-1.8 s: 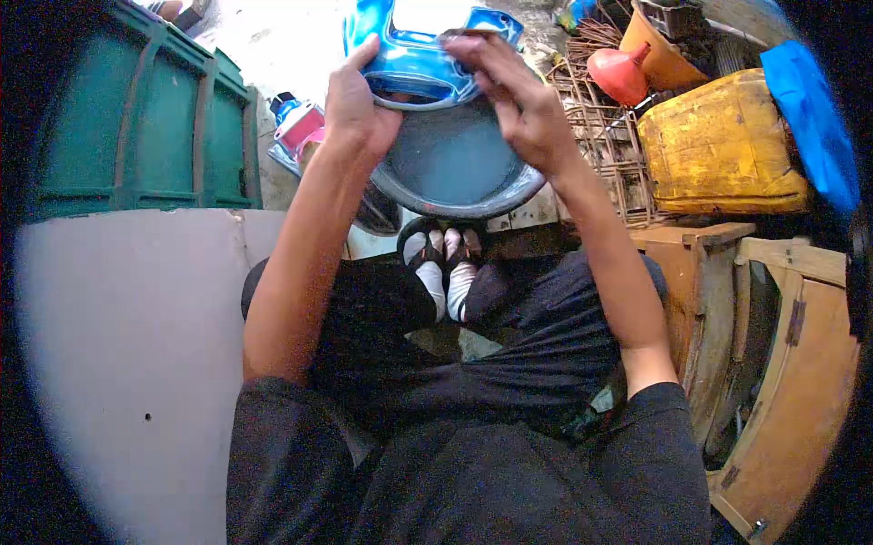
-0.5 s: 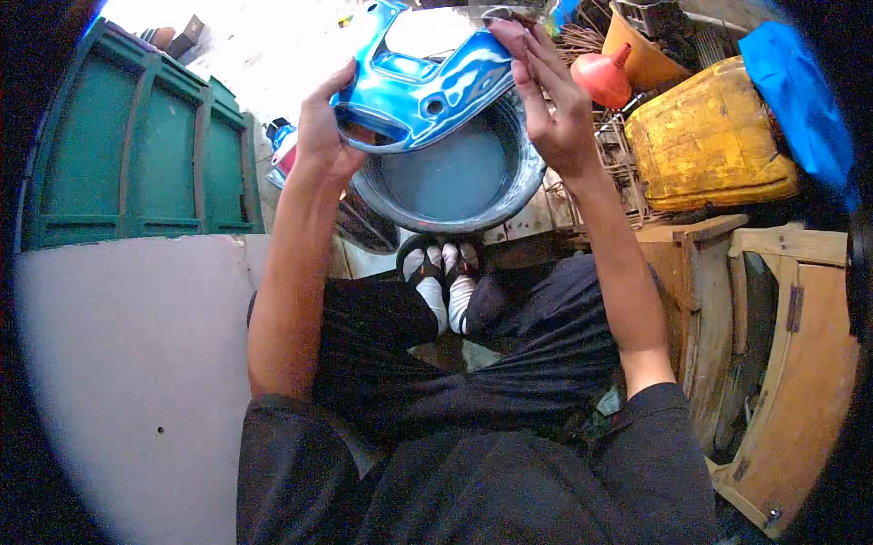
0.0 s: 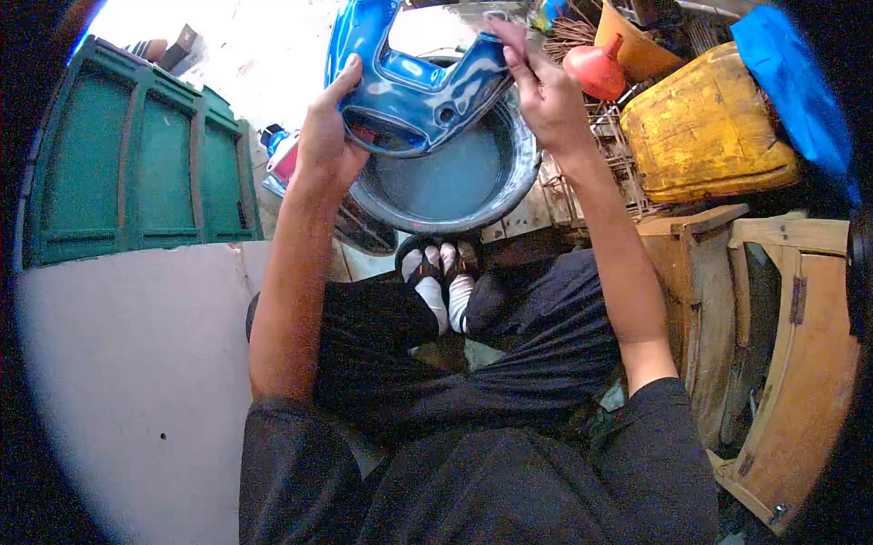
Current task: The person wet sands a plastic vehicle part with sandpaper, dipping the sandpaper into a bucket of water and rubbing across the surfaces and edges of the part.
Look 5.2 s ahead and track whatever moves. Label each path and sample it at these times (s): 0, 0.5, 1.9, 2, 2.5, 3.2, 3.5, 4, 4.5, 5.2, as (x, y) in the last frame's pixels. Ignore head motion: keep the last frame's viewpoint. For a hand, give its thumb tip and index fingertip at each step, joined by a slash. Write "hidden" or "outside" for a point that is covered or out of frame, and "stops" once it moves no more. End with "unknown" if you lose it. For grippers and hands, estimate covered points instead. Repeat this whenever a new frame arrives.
blue plastic vehicle part: (409, 102) (398, 99) (360, 149) (361, 157) (366, 161) (360, 159) (365, 158) (352, 153) (366, 160) (354, 157)
folded reddish-brown sandpaper: (503, 27) (453, 49) (425, 87) (425, 93) (438, 90) (443, 92) (447, 86) (374, 163) (426, 91) (383, 147)
left hand: (352, 58)/(376, 57) (354, 59)/(380, 57) (301, 104)/(321, 107) (304, 112)/(323, 111) (299, 126)/(317, 121) (294, 126)/(314, 116) (298, 126)/(317, 118) (294, 126)/(315, 116) (303, 126)/(321, 118) (303, 128)/(321, 122)
right hand: (503, 59)/(490, 26) (477, 98)/(441, 55) (430, 141)/(430, 99) (427, 148)/(423, 101) (457, 130)/(433, 95) (452, 131)/(432, 95) (455, 124)/(438, 88) (411, 190)/(378, 162) (436, 139)/(415, 94) (419, 185)/(379, 157)

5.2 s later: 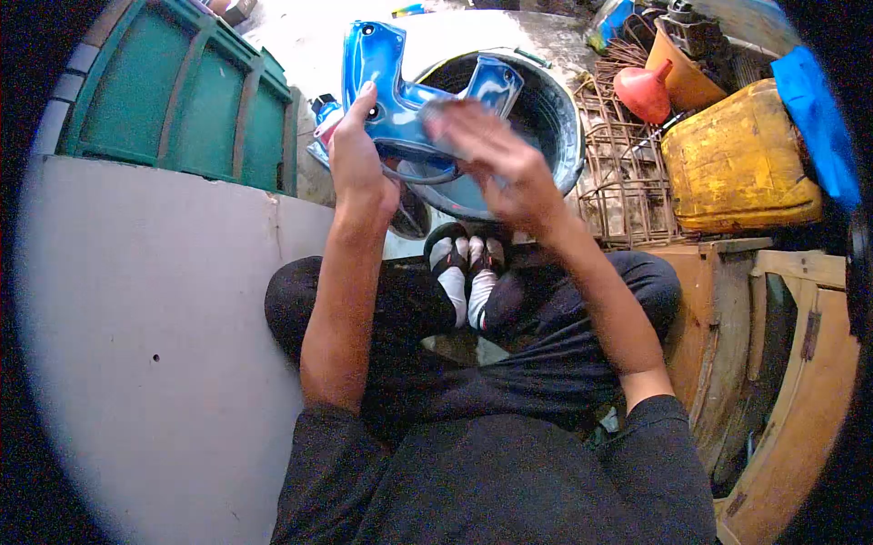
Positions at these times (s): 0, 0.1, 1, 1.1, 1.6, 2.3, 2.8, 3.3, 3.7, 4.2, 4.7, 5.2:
blue plastic vehicle part: (411, 124) (422, 126) (406, 106) (422, 106) (420, 105) (423, 129) (439, 129) (442, 128) (432, 123) (419, 121) stops
folded reddish-brown sandpaper: (442, 116) (493, 72) (451, 106) (468, 90) (429, 129) (446, 105) (464, 97) (465, 105) (477, 105) (468, 103) (450, 125) (463, 110)
left hand: (368, 86)/(385, 87) (371, 85)/(387, 87) (362, 87)/(378, 81) (377, 85)/(394, 80) (410, 88)/(444, 82) (401, 85)/(436, 80) (410, 79)/(437, 79) (417, 84)/(437, 80) (394, 89)/(426, 81) (362, 90)/(390, 79) (348, 95)/(383, 84) (349, 94)/(382, 86)
right hand: (469, 159)/(438, 123) (492, 125)/(481, 77) (468, 150)/(448, 105) (474, 139)/(458, 96) (460, 176)/(429, 138) (460, 155)/(445, 112) (468, 136)/(461, 98) (473, 132)/(464, 102) (474, 132)/(468, 101) (474, 135)/(463, 102) (471, 148)/(458, 123) (478, 138)/(459, 114)

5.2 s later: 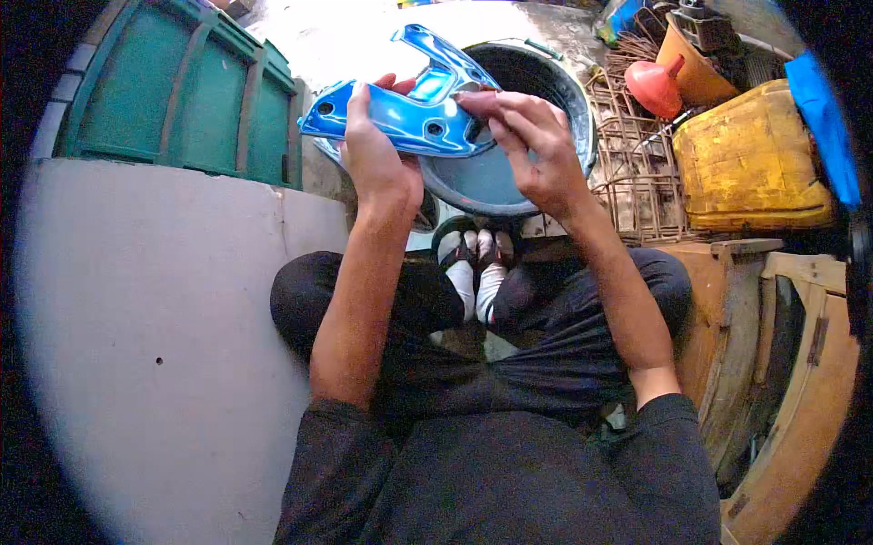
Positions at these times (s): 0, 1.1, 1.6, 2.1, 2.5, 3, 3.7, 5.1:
folded reddish-brown sandpaper: (476, 102) (464, 112) (466, 116) (457, 131) (462, 149) (474, 124) (460, 147) (469, 140)
left hand: (356, 85)/(390, 76) (351, 87)/(389, 76) (350, 86)/(391, 75) (370, 82)/(411, 78) (362, 82)/(403, 78) (363, 83)/(404, 78) (356, 84)/(396, 78) (356, 81)/(392, 79)
right hand: (492, 132)/(472, 106) (481, 147)/(463, 119) (488, 141)/(469, 126) (477, 160)/(470, 141) (498, 168)/(469, 154) (502, 155)/(472, 127) (498, 173)/(468, 154) (507, 162)/(480, 148)

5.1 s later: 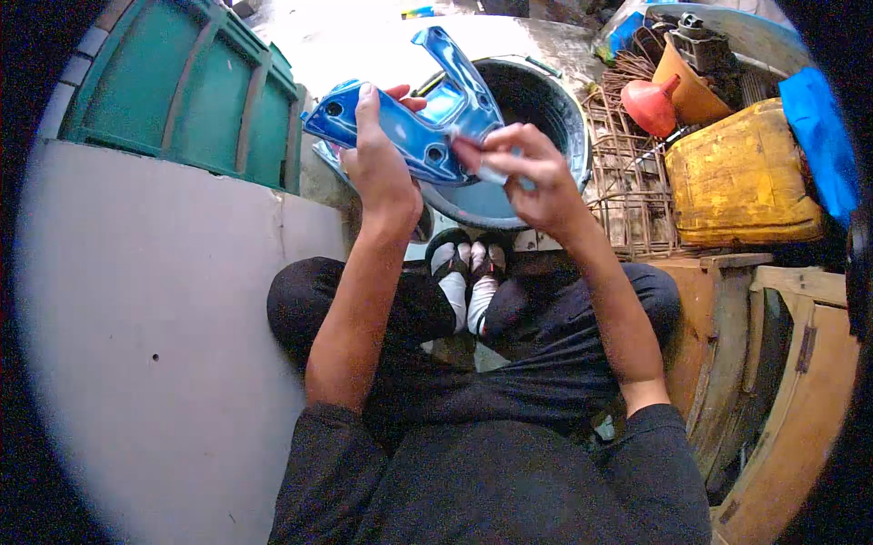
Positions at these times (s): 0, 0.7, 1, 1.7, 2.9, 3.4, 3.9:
folded reddish-brown sandpaper: (471, 154) (462, 178) (461, 174) (457, 177) (476, 149) (477, 142) (474, 149)
left hand: (366, 90)/(400, 90) (364, 89)/(407, 91) (364, 88)/(408, 92) (362, 87)/(407, 92) (360, 94)/(402, 94) (365, 91)/(410, 93) (371, 93)/(416, 98)
right hand: (505, 177)/(480, 162) (503, 197)/(471, 184) (506, 194)/(474, 181) (501, 190)/(467, 178) (510, 172)/(488, 156) (510, 173)/(479, 144) (509, 171)/(483, 138)

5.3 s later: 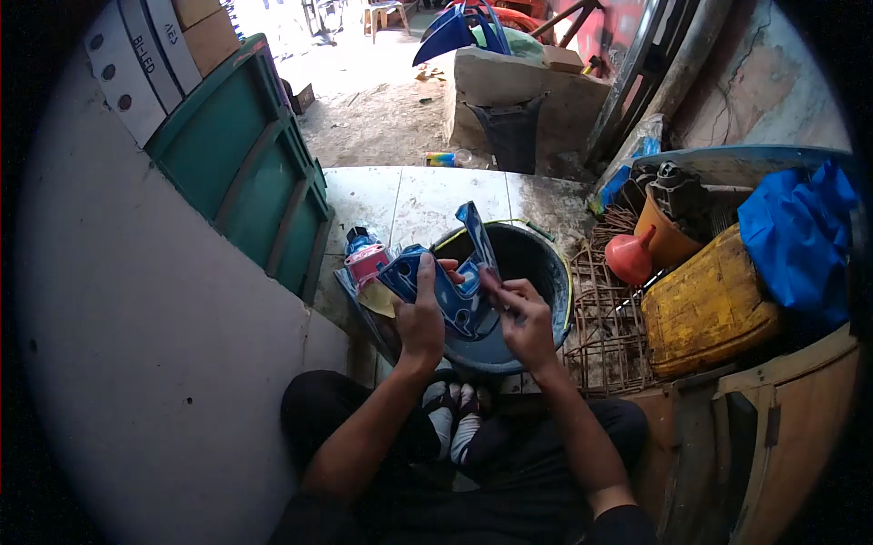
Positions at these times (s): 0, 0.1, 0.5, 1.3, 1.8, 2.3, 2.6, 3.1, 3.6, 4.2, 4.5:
folded reddish-brown sandpaper: (491, 282) (496, 281) (481, 297) (497, 288) (477, 300) (498, 284) (486, 288) (493, 284) (468, 307) (492, 282) (486, 283)
right hand: (500, 304)/(492, 289) (502, 303)/(496, 287) (492, 314)/(482, 298) (506, 309)/(493, 283) (495, 322)/(479, 297) (506, 310)/(496, 286) (497, 316)/(486, 296) (502, 309)/(495, 288) (492, 329)/(474, 310) (500, 313)/(490, 290) (504, 315)/(488, 287)

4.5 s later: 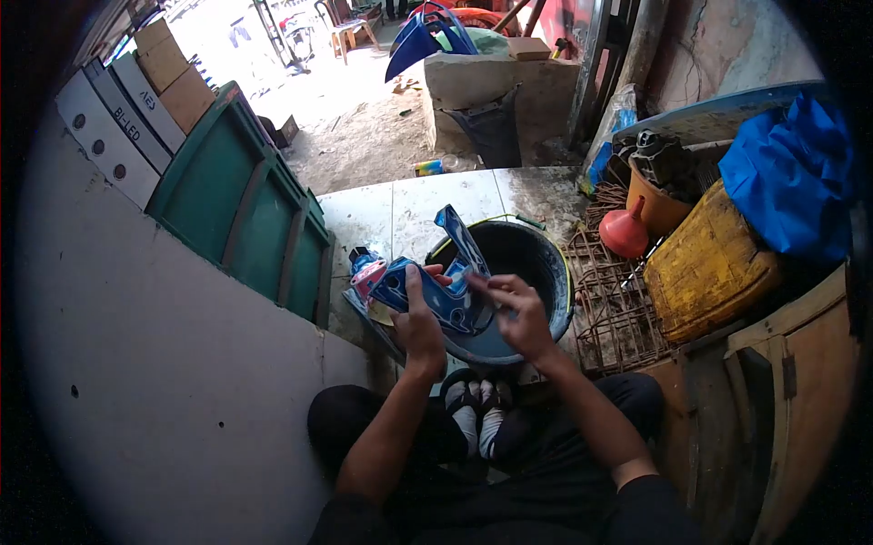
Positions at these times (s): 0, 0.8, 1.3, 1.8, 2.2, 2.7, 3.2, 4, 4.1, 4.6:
blue plastic vehicle part: (443, 297) (450, 298) (447, 300) (454, 302) (452, 301) (449, 287) (463, 295) (466, 315) (472, 317) (488, 321)
folded reddish-brown sandpaper: (477, 281) (487, 272) (478, 279) (495, 268) (493, 267) (504, 272) (510, 297) (524, 295) (530, 307) (515, 310)
left hand: (408, 269)/(436, 270) (412, 268)/(440, 269) (414, 269)/(442, 270) (419, 268)/(447, 270) (414, 267)/(443, 269) (412, 261)/(436, 262) (445, 266)/(461, 271) (426, 278)/(459, 273) (434, 281)/(464, 276) (491, 271)/(489, 273)
right hand: (500, 308)/(479, 284) (491, 293)/(482, 274) (482, 303)/(475, 273) (492, 295)/(489, 264) (493, 289)/(487, 260) (496, 272)/(500, 278) (498, 301)/(502, 298) (522, 292)/(523, 287) (528, 300)/(528, 296) (518, 308)/(515, 312)

